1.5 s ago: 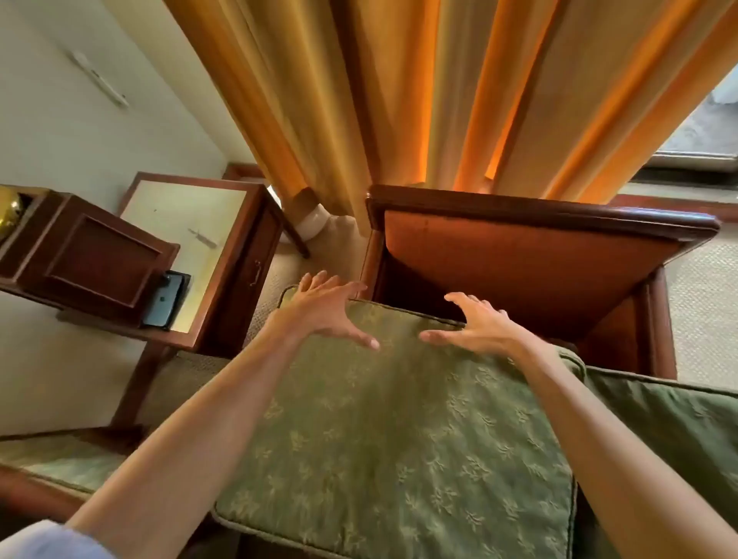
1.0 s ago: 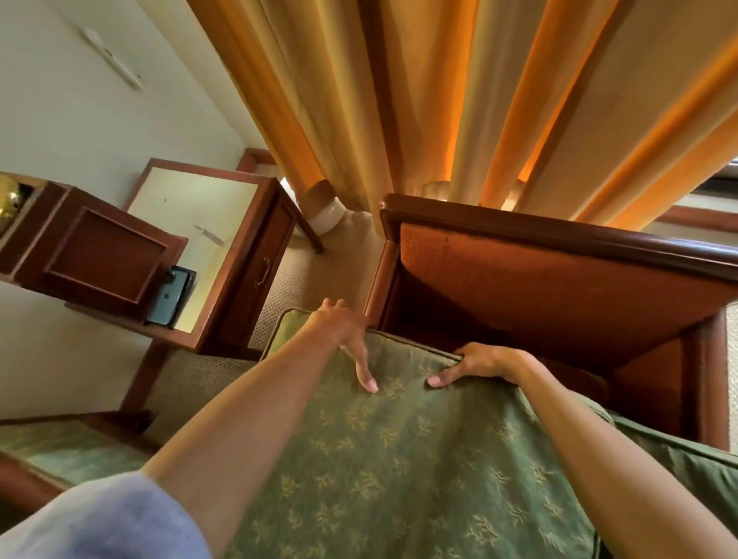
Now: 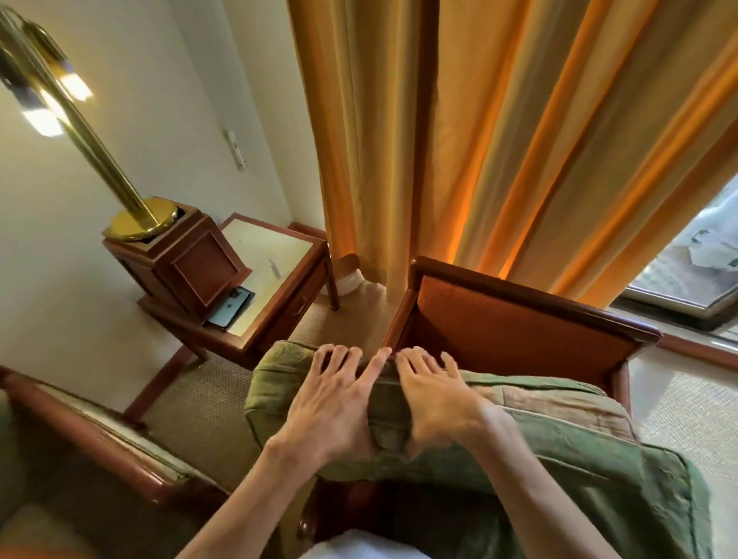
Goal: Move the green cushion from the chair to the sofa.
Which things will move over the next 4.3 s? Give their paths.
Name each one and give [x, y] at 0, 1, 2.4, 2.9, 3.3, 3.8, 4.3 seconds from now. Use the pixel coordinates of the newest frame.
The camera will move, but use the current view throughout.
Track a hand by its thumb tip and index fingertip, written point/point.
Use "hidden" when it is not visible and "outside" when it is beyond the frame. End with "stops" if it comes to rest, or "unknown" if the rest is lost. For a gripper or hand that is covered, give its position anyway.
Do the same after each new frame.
green leaf-patterned cushion: [450, 432] outside outside outside outside outside hidden
left hand: [401, 449]/[385, 340] outside/[175, 499] outside outside outside unknown
right hand: [403, 455]/[396, 350] outside/[393, 447] outside outside outside unknown

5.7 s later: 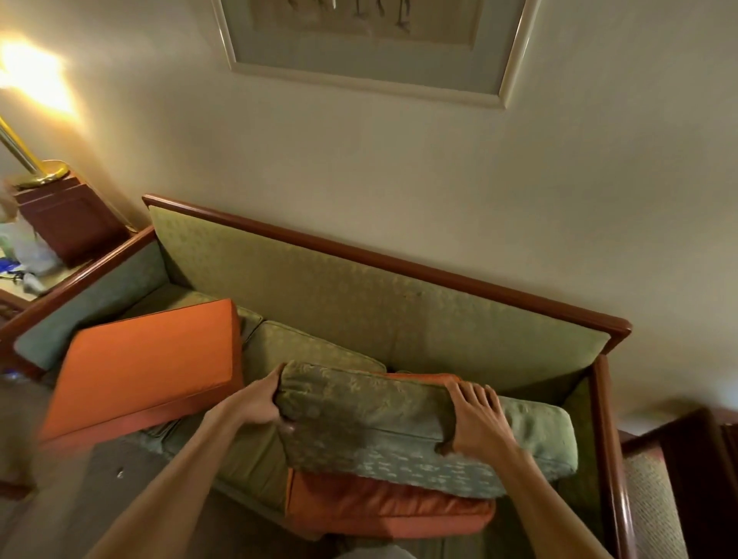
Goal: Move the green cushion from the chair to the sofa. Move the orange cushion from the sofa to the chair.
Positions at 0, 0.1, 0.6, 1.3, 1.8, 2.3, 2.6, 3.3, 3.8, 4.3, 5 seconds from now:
green leaf-patterned cushion: [409, 432] [414, 431] [403, 425] [319, 294] [327, 301] [325, 304] [317, 302] stops
orange cushion: [386, 501] [386, 501] [386, 501] [386, 501] [386, 501] [386, 501] [386, 501] [378, 401] [421, 405] [380, 435] [404, 498]
left hand: [295, 436]/[283, 359] [310, 427]/[289, 350] [370, 425]/[368, 365] [280, 277]/[285, 241] [297, 279]/[307, 244] [295, 284]/[305, 248] [299, 295]/[295, 267] [345, 377]/[346, 379] [393, 363]/[399, 358] [346, 432]/[362, 374] [437, 557]/[469, 479]
right hand: [431, 452]/[449, 374] [448, 451]/[462, 374] [430, 433]/[436, 380] [326, 288]/[338, 256] [336, 289]/[351, 257] [336, 294]/[349, 262] [332, 295]/[347, 272] [384, 374]/[383, 378] [447, 394]/[440, 387] [392, 457]/[427, 417] outside/[507, 509]

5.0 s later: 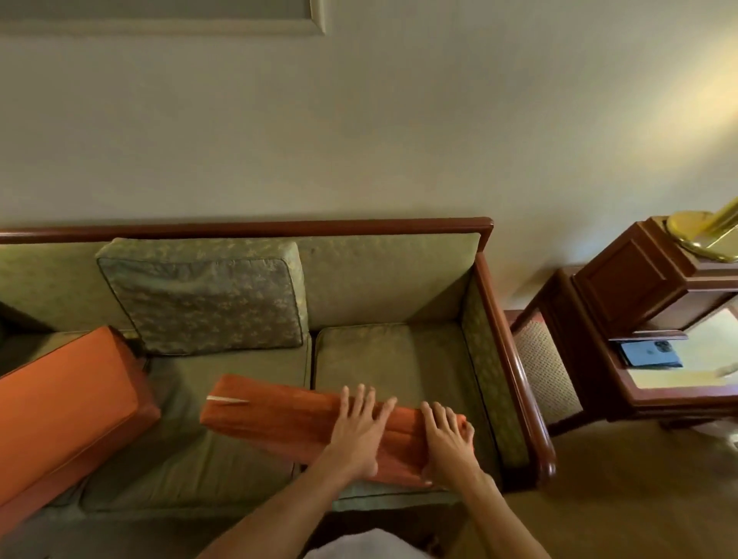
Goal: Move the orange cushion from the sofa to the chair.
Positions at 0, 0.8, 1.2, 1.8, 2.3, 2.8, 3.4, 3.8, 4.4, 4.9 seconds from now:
orange cushion: [323, 429] [346, 407] [395, 398] [352, 379] [341, 384] [338, 400] [340, 419] [440, 499] outside outside
left hand: [379, 464]/[388, 391] [414, 410]/[417, 369] [310, 400]/[317, 342] [399, 415]/[411, 333] [379, 388]/[396, 308] [239, 385]/[256, 335] [296, 410]/[318, 374] [391, 504]/[424, 466] outside outside
right hand: [418, 471]/[424, 400] [407, 412]/[421, 371] [370, 417]/[397, 345] [389, 417]/[440, 355] [373, 367]/[391, 314] [334, 415]/[354, 361] [334, 450]/[374, 418] outside unknown

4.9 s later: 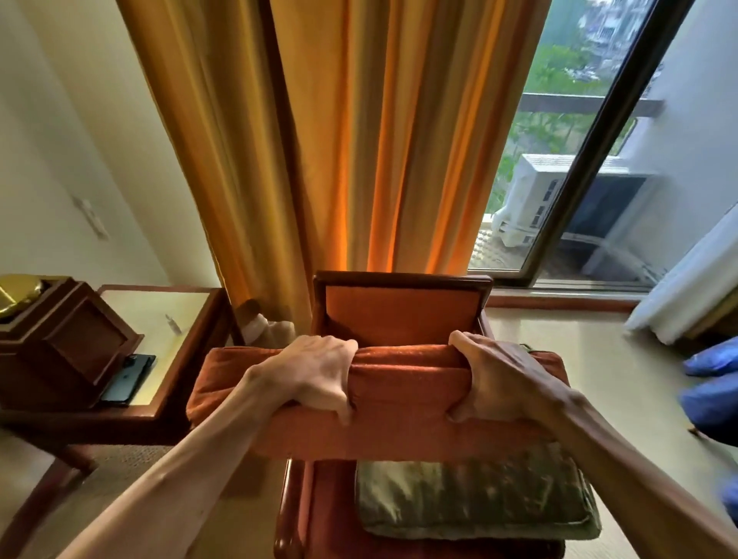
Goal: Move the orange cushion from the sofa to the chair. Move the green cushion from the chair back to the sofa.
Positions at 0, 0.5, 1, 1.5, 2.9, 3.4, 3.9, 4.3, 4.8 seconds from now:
green leaf-patterned cushion: [473, 496] [473, 496] [473, 496] [473, 496] [432, 325] [469, 354] [457, 408] outside outside
orange cushion: [386, 401] [385, 357] [423, 291] [408, 333] [405, 328] [405, 328] [405, 328] [405, 328] hidden
left hand: [354, 418]/[351, 370] [372, 346]/[367, 315] [407, 292]/[403, 269] [397, 327]/[389, 296] [397, 330]/[388, 302] [428, 407]/[430, 370] [412, 438]/[399, 409] outside unknown
right hand: [450, 421]/[454, 361] [438, 348]/[444, 312] [465, 287]/[466, 258] [439, 323]/[446, 296] [449, 379]/[468, 376] [460, 391]/[468, 384] [450, 432]/[449, 401] outside/[261, 537] outside

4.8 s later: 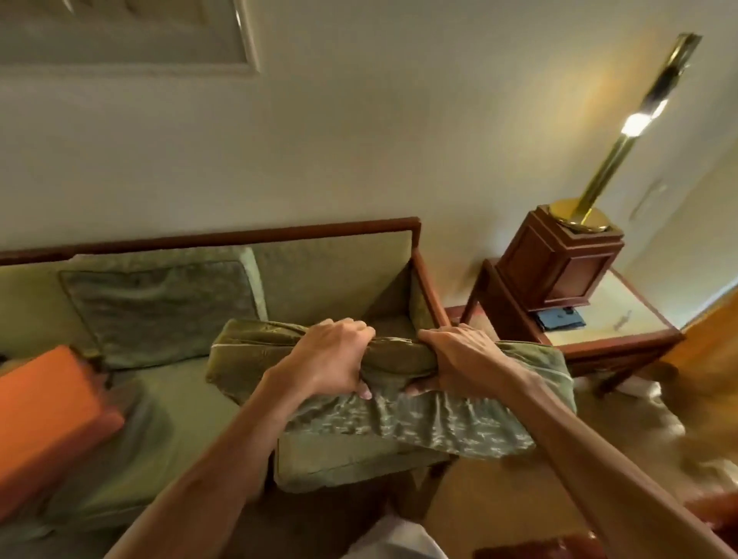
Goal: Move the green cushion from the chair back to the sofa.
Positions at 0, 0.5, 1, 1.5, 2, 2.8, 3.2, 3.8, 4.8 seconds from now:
green leaf-patterned cushion: [398, 392] [304, 377] [311, 376] [289, 391] [353, 342] [290, 359] [304, 358] [321, 366] [302, 400]
left hand: [374, 401]/[365, 353] [269, 399]/[262, 333] [267, 371]/[260, 321] [363, 359]/[352, 300] [307, 297]/[296, 258] [345, 325]/[332, 261] [345, 293]/[329, 258] [271, 313]/[254, 256] [197, 356]/[202, 324]
right hand: [403, 398]/[420, 356] [340, 346]/[331, 311] [364, 328]/[357, 289] [380, 343]/[371, 309] [295, 282]/[294, 236] [352, 318]/[347, 271] [341, 290]/[330, 258] [289, 321]/[290, 263] [258, 350]/[267, 313]

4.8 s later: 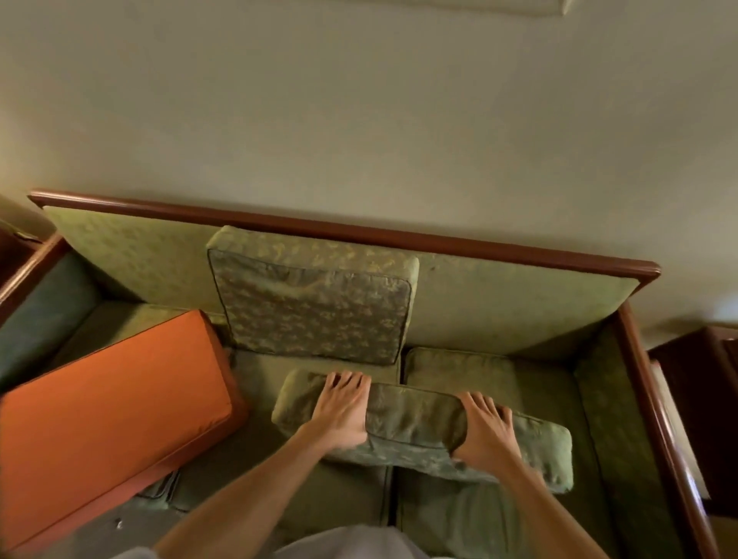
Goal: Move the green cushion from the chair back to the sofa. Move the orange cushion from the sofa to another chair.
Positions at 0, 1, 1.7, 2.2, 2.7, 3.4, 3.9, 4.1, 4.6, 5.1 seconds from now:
green leaf-patterned cushion: [417, 432] [365, 372] [366, 356] [359, 339] stops
thick orange cushion: [115, 421] [115, 421] [115, 421] [115, 421] [115, 421] [115, 421] [115, 421] [115, 421] [130, 411] [71, 373]
left hand: [362, 431]/[366, 380] [303, 317]/[300, 272] [302, 314]/[274, 265] [231, 391]/[181, 357] outside outside outside outside [30, 375]/[32, 372] outside
right hand: [447, 453]/[453, 391] [355, 319]/[370, 278] [353, 323]/[376, 272] [288, 385]/[326, 330] [52, 521]/[134, 414] outside outside outside/[30, 340] [110, 346]/[119, 342] [57, 325]/[64, 331]

